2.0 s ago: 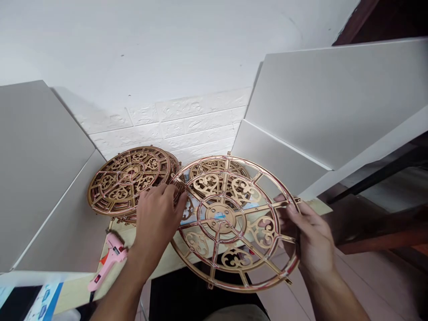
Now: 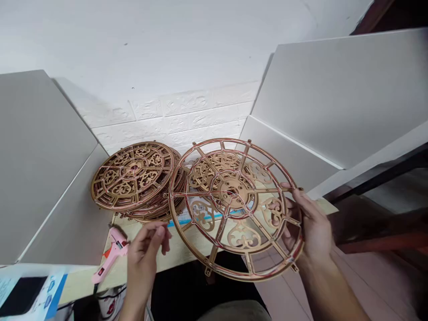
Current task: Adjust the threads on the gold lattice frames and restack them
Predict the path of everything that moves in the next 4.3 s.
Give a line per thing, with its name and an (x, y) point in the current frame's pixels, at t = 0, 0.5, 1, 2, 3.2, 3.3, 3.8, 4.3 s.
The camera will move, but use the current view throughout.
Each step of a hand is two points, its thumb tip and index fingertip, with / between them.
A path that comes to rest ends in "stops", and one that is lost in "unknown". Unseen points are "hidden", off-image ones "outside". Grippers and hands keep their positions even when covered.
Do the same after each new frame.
round gold lattice frame with red and white threads: (233, 198) (231, 201) (231, 202) (230, 195) (236, 149) (243, 152) (197, 183) (200, 181)
left hand: (161, 227)/(165, 226) (206, 242)/(204, 243) (209, 242)/(213, 250) (177, 222)/(176, 225) (174, 213)/(175, 197) (162, 217)/(175, 197) (158, 211)/(151, 191) (171, 220)/(156, 193)
right hand: (290, 190)/(280, 184) (283, 193)/(274, 188) (284, 191)/(275, 187) (294, 188)/(283, 182) (293, 192)/(292, 184) (291, 198)/(294, 191) (251, 211)/(238, 210) (268, 191)/(263, 181)

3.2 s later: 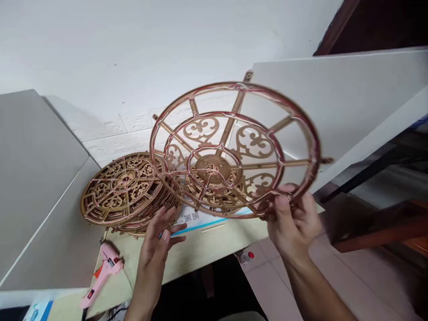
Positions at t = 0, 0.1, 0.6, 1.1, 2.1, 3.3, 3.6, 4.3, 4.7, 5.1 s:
round gold lattice frame with red and white threads: (222, 159) (228, 161) (186, 193) (190, 190) (191, 190) (193, 192) (194, 193) (199, 195) (202, 197) (206, 199)
left hand: (164, 225)/(166, 208) (151, 230)/(165, 209) (149, 224)/(142, 203) (162, 231)/(147, 205) (160, 234)/(146, 207) (164, 235)/(148, 206) (163, 236)/(148, 207) (167, 239)/(148, 209) (169, 245)/(149, 212) (170, 249)/(154, 217)
right hand: (274, 198)/(273, 190) (273, 203)/(275, 197) (240, 217)/(226, 218) (255, 197)/(250, 188) (254, 198)/(244, 196) (247, 208)/(245, 202) (246, 206)/(244, 201) (247, 206)/(244, 204) (252, 204)/(246, 206) (254, 200)/(247, 203)

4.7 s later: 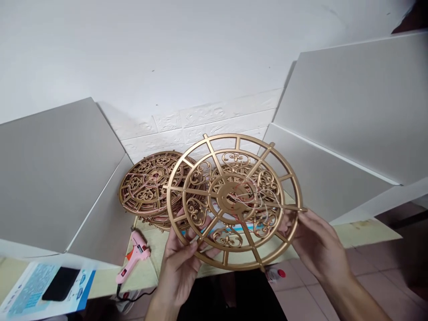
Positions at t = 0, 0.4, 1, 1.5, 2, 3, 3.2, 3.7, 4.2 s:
round gold lattice frame with red and white threads: (233, 198) (237, 201) (225, 196) (215, 192) (213, 191) (198, 210) (196, 227) (219, 209) (220, 197)
left hand: (197, 240)/(177, 206) (199, 245)/(183, 212) (155, 211)/(179, 196) (183, 234)/(167, 199) (186, 243)/(162, 204) (150, 245)/(155, 224) (155, 267)/(165, 246) (184, 241)/(185, 220) (197, 233)/(192, 214)

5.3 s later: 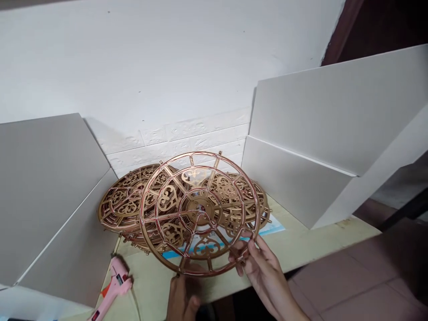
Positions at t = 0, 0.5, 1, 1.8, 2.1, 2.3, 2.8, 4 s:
round gold lattice frame with red and white threads: (199, 211) (198, 211) (202, 205) (200, 206) (199, 210) (197, 215) (200, 220) (207, 224)
left hand: (194, 295)/(193, 267) (200, 282)/(199, 267) (206, 278)/(207, 280) (206, 285)/(205, 278) (177, 287)/(189, 260) (166, 266)/(170, 251) (175, 278)/(176, 264) (181, 285)/(180, 261)
right hand: (246, 241)/(240, 233) (247, 238)/(240, 232) (246, 240)/(243, 230) (244, 238)/(240, 227) (245, 243)/(241, 231) (249, 247)/(242, 238) (248, 221)/(243, 214) (251, 227)/(249, 220)

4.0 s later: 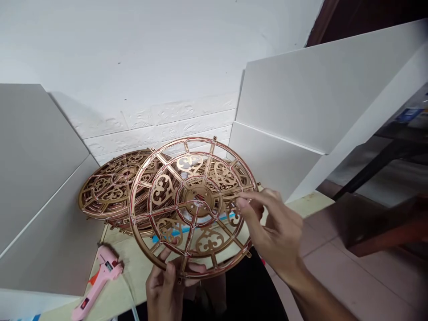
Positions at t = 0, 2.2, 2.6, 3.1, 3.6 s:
round gold lattice frame with red and white threads: (197, 203) (217, 218) (226, 223) (228, 225) (232, 228)
right hand: (238, 201)/(238, 193) (218, 192)/(216, 201) (222, 182)/(221, 192) (200, 193)/(200, 196) (206, 192)/(206, 198)

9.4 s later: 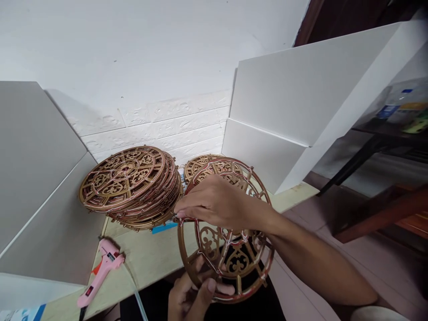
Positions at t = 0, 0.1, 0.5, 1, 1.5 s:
round gold lattice frame with red and white threads: (227, 227) (230, 226) (188, 205) (173, 195) (169, 194)
left hand: (210, 276)/(202, 254) (204, 269)/(200, 250) (178, 250)/(161, 233) (165, 246)/(154, 232) (164, 253)/(152, 236)
right hand: (175, 213)/(179, 220) (177, 194)/(180, 201) (231, 164)/(235, 171) (231, 221)/(225, 223) (203, 232)/(200, 244)

